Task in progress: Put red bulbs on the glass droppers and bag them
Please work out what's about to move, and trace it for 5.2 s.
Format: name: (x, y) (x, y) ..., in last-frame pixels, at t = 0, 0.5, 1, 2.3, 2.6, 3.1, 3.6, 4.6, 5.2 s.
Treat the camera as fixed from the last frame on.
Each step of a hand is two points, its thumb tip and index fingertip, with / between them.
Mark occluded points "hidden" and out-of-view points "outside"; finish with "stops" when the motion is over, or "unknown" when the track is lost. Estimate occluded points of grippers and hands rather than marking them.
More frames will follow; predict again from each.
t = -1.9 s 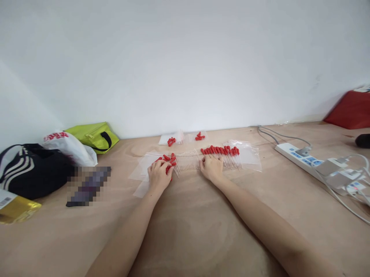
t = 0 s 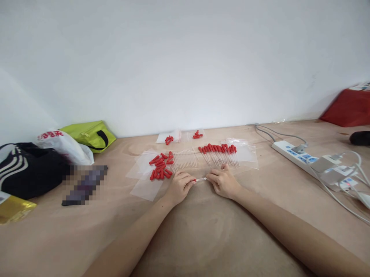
red rubber bulb: (193, 182) (193, 184) (207, 153) hidden hidden hidden hidden hidden hidden
clear glass dropper tube: (204, 179) (203, 183) (212, 161) hidden hidden hidden hidden hidden hidden
red rubber bulb: hidden hidden hidden hidden hidden (182, 168) (195, 180) stops
clear glass dropper tube: hidden hidden hidden hidden (206, 167) (213, 173) (206, 176) (204, 181) (201, 181)
left hand: (196, 181)/(197, 184) (196, 183)/(197, 186) (191, 179)/(193, 174) (179, 173)/(176, 170) (174, 171)/(167, 169) (181, 170)/(179, 172) (198, 183)/(193, 181) (197, 183)/(197, 185) (196, 183)/(197, 185)
right hand: (212, 178)/(208, 182) (206, 181)/(205, 186) (213, 160)/(212, 158) (210, 169)/(213, 172) (206, 168)/(211, 169) (213, 172)/(216, 176) (209, 177)/(208, 179) (206, 180)/(203, 182) (202, 181)/(199, 184)

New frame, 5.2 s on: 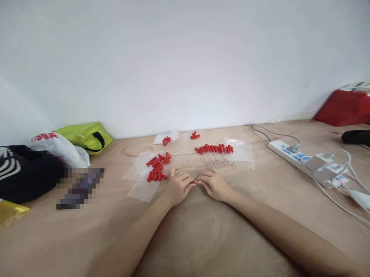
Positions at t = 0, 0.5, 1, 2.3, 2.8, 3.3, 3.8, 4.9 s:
red rubber bulb: (191, 183) (216, 149) hidden hidden hidden hidden hidden hidden
clear glass dropper tube: (199, 182) (219, 157) hidden hidden hidden hidden hidden hidden
pile of loose red bulbs: (158, 168) (158, 168) (158, 168) (162, 167) (172, 168) (170, 168) (171, 167) (167, 166)
clear plastic bags: (144, 177) (144, 177) (144, 177) (145, 171) (155, 170) (153, 171) (153, 170) (152, 174)
left hand: (194, 183)/(195, 185) (192, 182)/(195, 179) (196, 185)/(199, 179) (164, 158)/(166, 155) (177, 158)/(180, 157) (175, 159)/(175, 157) (180, 160)/(181, 161) (190, 183)/(189, 185)
right hand: (199, 182)/(196, 184) (218, 154)/(216, 155) (199, 156)/(200, 159) (207, 175)/(210, 178) (207, 175)/(210, 177) (209, 175)/(209, 171) (213, 175)/(210, 170) (204, 178)/(200, 178)

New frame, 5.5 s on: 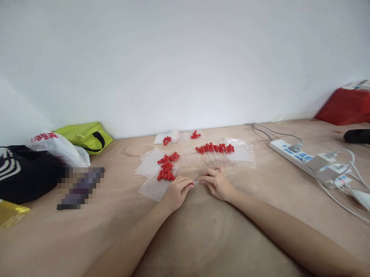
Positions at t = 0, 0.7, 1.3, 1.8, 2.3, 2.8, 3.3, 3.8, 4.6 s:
red rubber bulb: (190, 184) (192, 188) (195, 168) (222, 147) hidden hidden hidden hidden hidden
clear glass dropper tube: (199, 182) (200, 186) (203, 172) (224, 155) hidden hidden hidden hidden hidden
red rubber bulb: hidden hidden hidden hidden (171, 177) (171, 180) (190, 184) (192, 181) (193, 186)
clear glass dropper tube: hidden hidden hidden hidden hidden hidden (211, 176) (204, 179) (203, 185)
left hand: (193, 185)/(195, 186) (195, 189)/(194, 191) (188, 179)/(191, 171) (192, 182)/(194, 183) (177, 173)/(171, 172) (175, 176)/(172, 180) (190, 186)/(188, 180) (193, 181)/(194, 183) (196, 185)/(195, 189)
right hand: (204, 181)/(197, 181) (202, 184)/(202, 189) (203, 178)/(201, 179) (220, 151)/(222, 152) (197, 156)/(200, 159) (199, 155)/(200, 158) (213, 176)/(212, 177) (206, 183)/(203, 183) (205, 185)/(201, 187)

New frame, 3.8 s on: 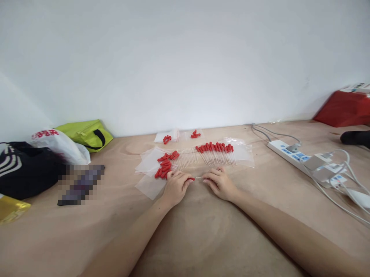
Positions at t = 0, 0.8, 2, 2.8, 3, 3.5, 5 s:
red rubber bulb: (191, 179) (192, 184) (204, 153) hidden hidden hidden hidden
clear glass dropper tube: (203, 178) (202, 183) (211, 161) hidden hidden hidden hidden
red rubber bulb: hidden hidden hidden (168, 173) (168, 173) (187, 179) (190, 182)
clear glass dropper tube: hidden hidden hidden hidden hidden (205, 166) (200, 181)
left hand: (192, 180)/(193, 181) (195, 183)/(194, 187) (187, 178)/(187, 171) (173, 172)/(169, 172) (170, 174)/(168, 175) (186, 179)/(186, 182) (192, 182)/(194, 183)
right hand: (205, 181)/(202, 181) (204, 183)/(200, 185) (214, 164)/(211, 162) (200, 154)/(201, 157) (199, 156)/(200, 158) (210, 167)/(211, 168) (203, 179)/(204, 183)

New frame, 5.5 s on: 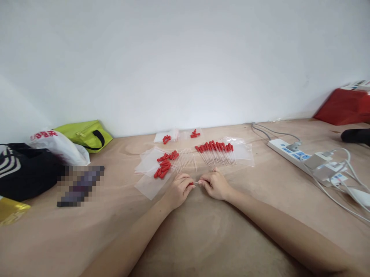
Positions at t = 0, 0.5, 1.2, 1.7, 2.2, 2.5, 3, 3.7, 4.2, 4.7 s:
red rubber bulb: (191, 185) (188, 178) (223, 147) hidden hidden hidden hidden hidden hidden hidden
clear glass dropper tube: (199, 183) (196, 178) (226, 154) hidden hidden hidden hidden hidden hidden hidden
red rubber bulb: hidden hidden hidden (165, 170) (181, 172) (191, 182) (189, 178) (191, 184) (190, 185) (189, 179)
clear glass dropper tube: hidden hidden hidden hidden hidden (204, 173) (201, 176) (201, 181) (200, 184) (199, 179)
red rubber bulb: hidden hidden hidden hidden hidden (178, 170) (170, 173) stops
left hand: (194, 185)/(195, 187) (190, 177)/(191, 176) (193, 184)/(197, 182) (170, 167)/(170, 166) (177, 169)/(177, 170) (193, 185)/(194, 182) (190, 179)/(191, 181) (194, 184)/(195, 187) (195, 186)/(195, 189) (189, 180)/(191, 174)
right hand: (200, 181)/(202, 188) (197, 179)/(196, 182) (221, 149)/(223, 151) (193, 161)/(198, 163) (199, 164)/(202, 166) (205, 174)/(207, 174) (205, 176)/(206, 178) (204, 180)/(205, 183) (201, 181)/(201, 187) (202, 179)/(200, 181)

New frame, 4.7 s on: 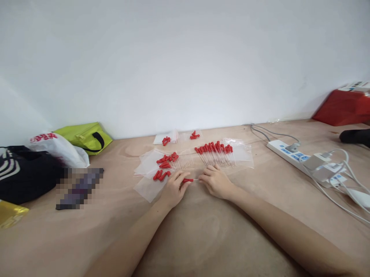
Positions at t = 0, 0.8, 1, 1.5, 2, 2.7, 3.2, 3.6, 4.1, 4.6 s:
red rubber bulb: (188, 181) (222, 147) hidden hidden hidden hidden hidden hidden hidden hidden
clear glass dropper tube: (199, 180) (225, 156) hidden hidden hidden hidden hidden hidden hidden hidden
red rubber bulb: (169, 175) (169, 175) (170, 175) (170, 176) (185, 187) (187, 179) (190, 183) (190, 185) (190, 186) (190, 189)
clear glass dropper tube: hidden hidden hidden hidden (206, 174) (202, 176) (200, 182) (199, 183) (200, 184) (198, 187)
left hand: (189, 181)/(191, 176) (191, 184)/(194, 177) (183, 176)/(183, 175) (173, 175)/(169, 177) (189, 185)/(184, 191) (187, 181)/(189, 181) (191, 184)/(193, 186) (192, 185)/(194, 188) (192, 187)/(194, 188) (194, 189)/(194, 192)
right hand: (201, 181)/(200, 182) (217, 152)/(221, 153) (203, 160)/(205, 162) (195, 157)/(196, 160) (211, 176)/(214, 180) (206, 175)/(208, 178) (202, 181)/(205, 183) (203, 180)/(205, 184) (203, 181)/(205, 185) (200, 184)/(202, 193)

